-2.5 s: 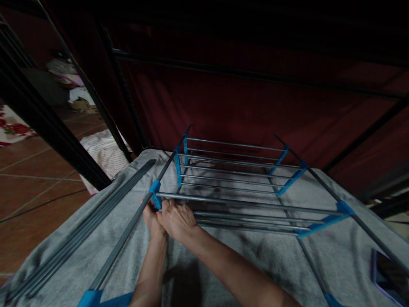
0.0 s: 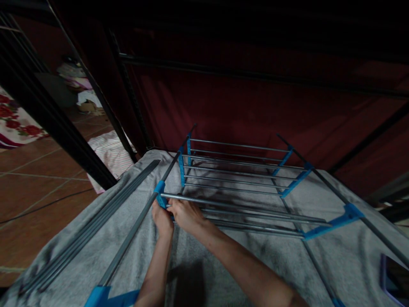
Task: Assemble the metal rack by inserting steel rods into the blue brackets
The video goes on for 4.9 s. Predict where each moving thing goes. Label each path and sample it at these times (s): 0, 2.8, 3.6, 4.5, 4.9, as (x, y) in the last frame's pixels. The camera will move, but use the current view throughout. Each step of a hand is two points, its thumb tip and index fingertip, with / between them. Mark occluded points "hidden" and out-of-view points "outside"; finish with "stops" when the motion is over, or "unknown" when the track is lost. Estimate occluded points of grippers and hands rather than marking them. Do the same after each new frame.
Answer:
metal rack with blue brackets: (236, 189) (235, 185) (235, 185) (235, 185) (238, 181)
steel rod: (244, 208) (235, 206) stops
left hand: (160, 202)/(165, 200) (186, 242)/(187, 230) (242, 227)/(244, 219) (263, 208)/(261, 202) unknown
right hand: (169, 209)/(167, 208) (259, 253)/(250, 237) (290, 258)/(288, 244) (321, 239)/(331, 228) (327, 226)/(341, 218)

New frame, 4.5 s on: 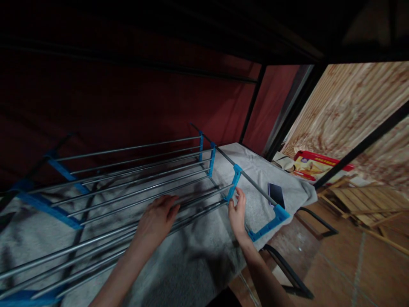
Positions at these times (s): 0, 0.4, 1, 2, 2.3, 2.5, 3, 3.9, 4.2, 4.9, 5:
steel rod: (147, 222) (146, 219) (145, 214) (148, 210) (150, 210) (150, 211) (149, 211) (149, 211) (149, 211) (149, 215) (149, 215)
right hand: (232, 201)/(236, 189) (232, 190)/(239, 179) (234, 178)/(233, 173) (234, 176)/(231, 175) (235, 177)/(231, 176) (235, 178)/(231, 177) (234, 178)/(231, 178) (233, 178)/(230, 177) (233, 178)/(230, 178) (233, 193)/(238, 183) (232, 200)/(238, 190)

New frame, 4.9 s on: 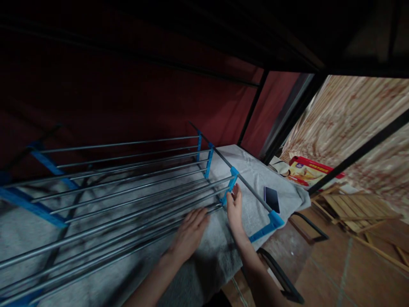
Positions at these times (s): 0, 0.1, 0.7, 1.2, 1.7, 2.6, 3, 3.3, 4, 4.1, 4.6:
left hand: (200, 224)/(209, 218) (184, 229)/(192, 220) (177, 226)/(182, 220) (179, 222)/(182, 215) (178, 222)/(182, 215) (178, 222)/(183, 215) (178, 222)/(182, 215) (178, 222)/(182, 215) (163, 257)/(181, 239) (161, 254)/(174, 238) (165, 242)/(173, 231)
right hand: (230, 195)/(236, 185) (229, 202)/(235, 193) (222, 215)/(227, 204) (222, 211)/(229, 197) (223, 208)/(229, 195) (222, 209)/(229, 196) (227, 213)/(228, 201) (229, 217)/(225, 208) (222, 222)/(222, 211) stops

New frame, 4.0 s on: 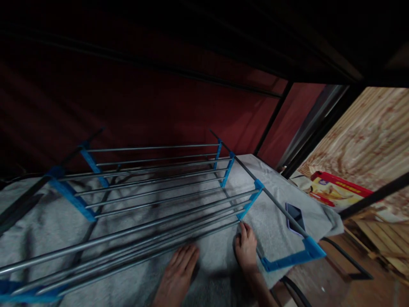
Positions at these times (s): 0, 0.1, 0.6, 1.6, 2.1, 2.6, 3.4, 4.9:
metal rack with blue brackets: (169, 198) (169, 198) (169, 198) (171, 193) (171, 189) (179, 185) (181, 184) (169, 198)
left hand: (180, 266)/(199, 249) (178, 262)/(191, 246) (181, 249)/(189, 238) unknown
right hand: (240, 236)/(240, 223) (239, 236)/(239, 224) (239, 236)/(239, 223) (246, 211)/(244, 211) (239, 194)/(236, 193) unknown

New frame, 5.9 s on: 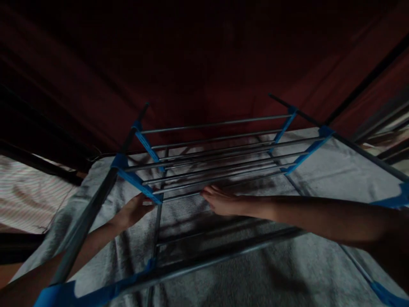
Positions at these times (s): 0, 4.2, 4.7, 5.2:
metal rack with blue brackets: (220, 181) hidden hidden (274, 225)
steel rod: (236, 250) (242, 198) (260, 223) (255, 218)
right hand: (211, 205)/(202, 201) (258, 202)/(253, 201) (289, 239)/(276, 228) (304, 232)/(290, 219)

